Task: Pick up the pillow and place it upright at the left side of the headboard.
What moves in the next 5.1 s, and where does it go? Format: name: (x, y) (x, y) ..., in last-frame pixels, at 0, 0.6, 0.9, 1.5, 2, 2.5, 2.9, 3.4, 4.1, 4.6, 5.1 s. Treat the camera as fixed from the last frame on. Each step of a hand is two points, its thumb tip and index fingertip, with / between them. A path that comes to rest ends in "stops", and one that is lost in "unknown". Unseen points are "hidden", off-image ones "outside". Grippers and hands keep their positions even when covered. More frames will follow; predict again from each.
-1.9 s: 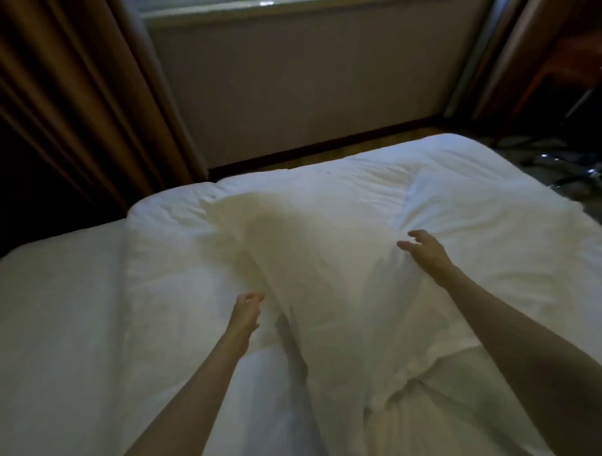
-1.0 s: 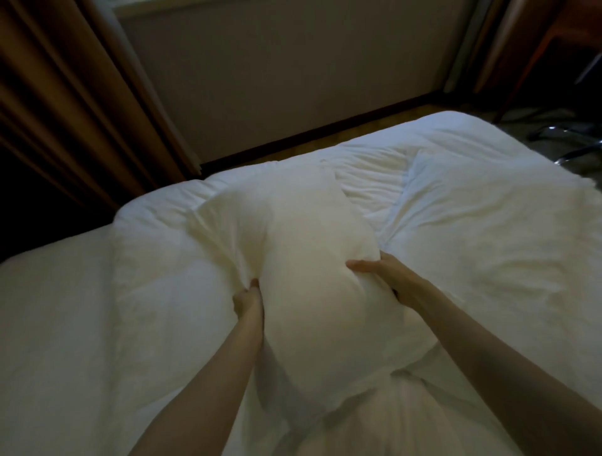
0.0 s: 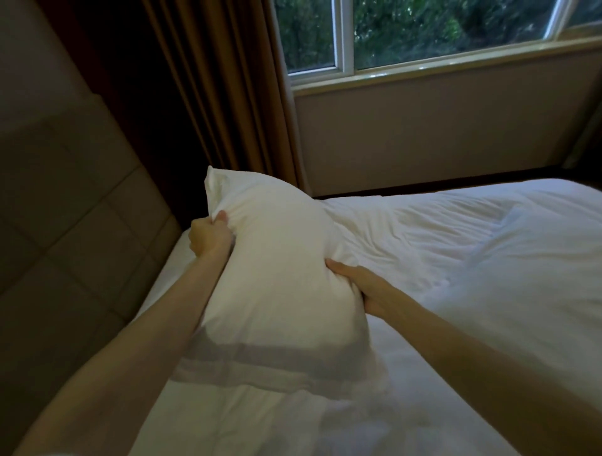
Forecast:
white pillow: (275, 277) (142, 262) (127, 228) (159, 213) (170, 232) (157, 236) (164, 238) stops
left hand: (219, 211)/(222, 223) (84, 193)/(92, 205) (73, 169)/(81, 178) (129, 189)/(130, 198) (137, 237)/(123, 247) (112, 211)/(103, 214) (136, 226)/(139, 215) (129, 238)/(124, 240) (99, 256)/(99, 263) (84, 251)/(97, 249) (113, 273)/(123, 272)
right hand: (321, 261)/(323, 264) (150, 250)/(185, 252) (139, 224)/(156, 226) (167, 229)/(183, 220) (181, 263)/(199, 260) (171, 293)/(169, 298) (179, 253)/(190, 244) (175, 244)/(192, 251) (160, 245)/(159, 248) (153, 247)/(150, 252) (185, 267)/(181, 271)

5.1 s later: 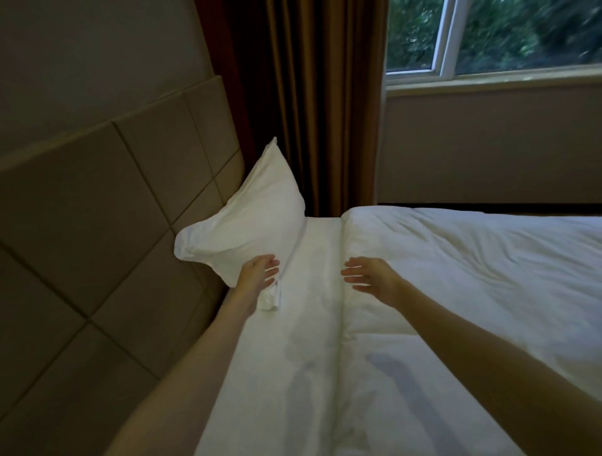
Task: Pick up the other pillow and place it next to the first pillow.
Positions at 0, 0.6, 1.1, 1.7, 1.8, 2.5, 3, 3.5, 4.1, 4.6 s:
left hand: (271, 259)/(277, 259) (370, 310)/(374, 307) (397, 355)/(404, 354) outside outside outside outside outside outside outside
right hand: (350, 264)/(344, 268) (504, 318)/(486, 319) (551, 384)/(532, 382) outside outside outside outside outside outside outside

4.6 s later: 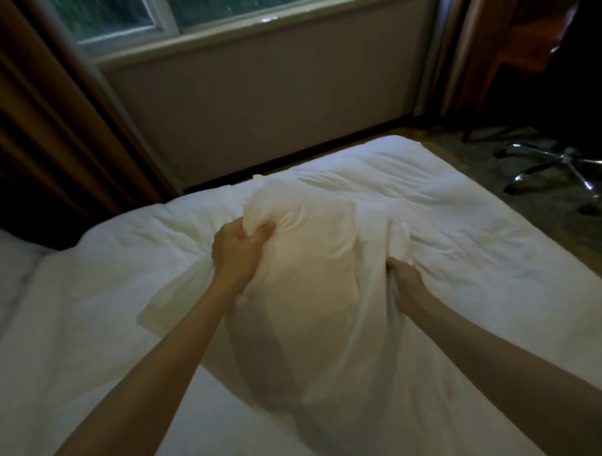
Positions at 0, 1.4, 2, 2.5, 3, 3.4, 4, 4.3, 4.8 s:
white pillow: (306, 310) outside outside outside outside outside outside outside outside
left hand: (272, 218)/(266, 232) outside outside outside outside outside outside outside outside
right hand: (380, 259)/(390, 261) outside outside outside outside outside outside outside outside

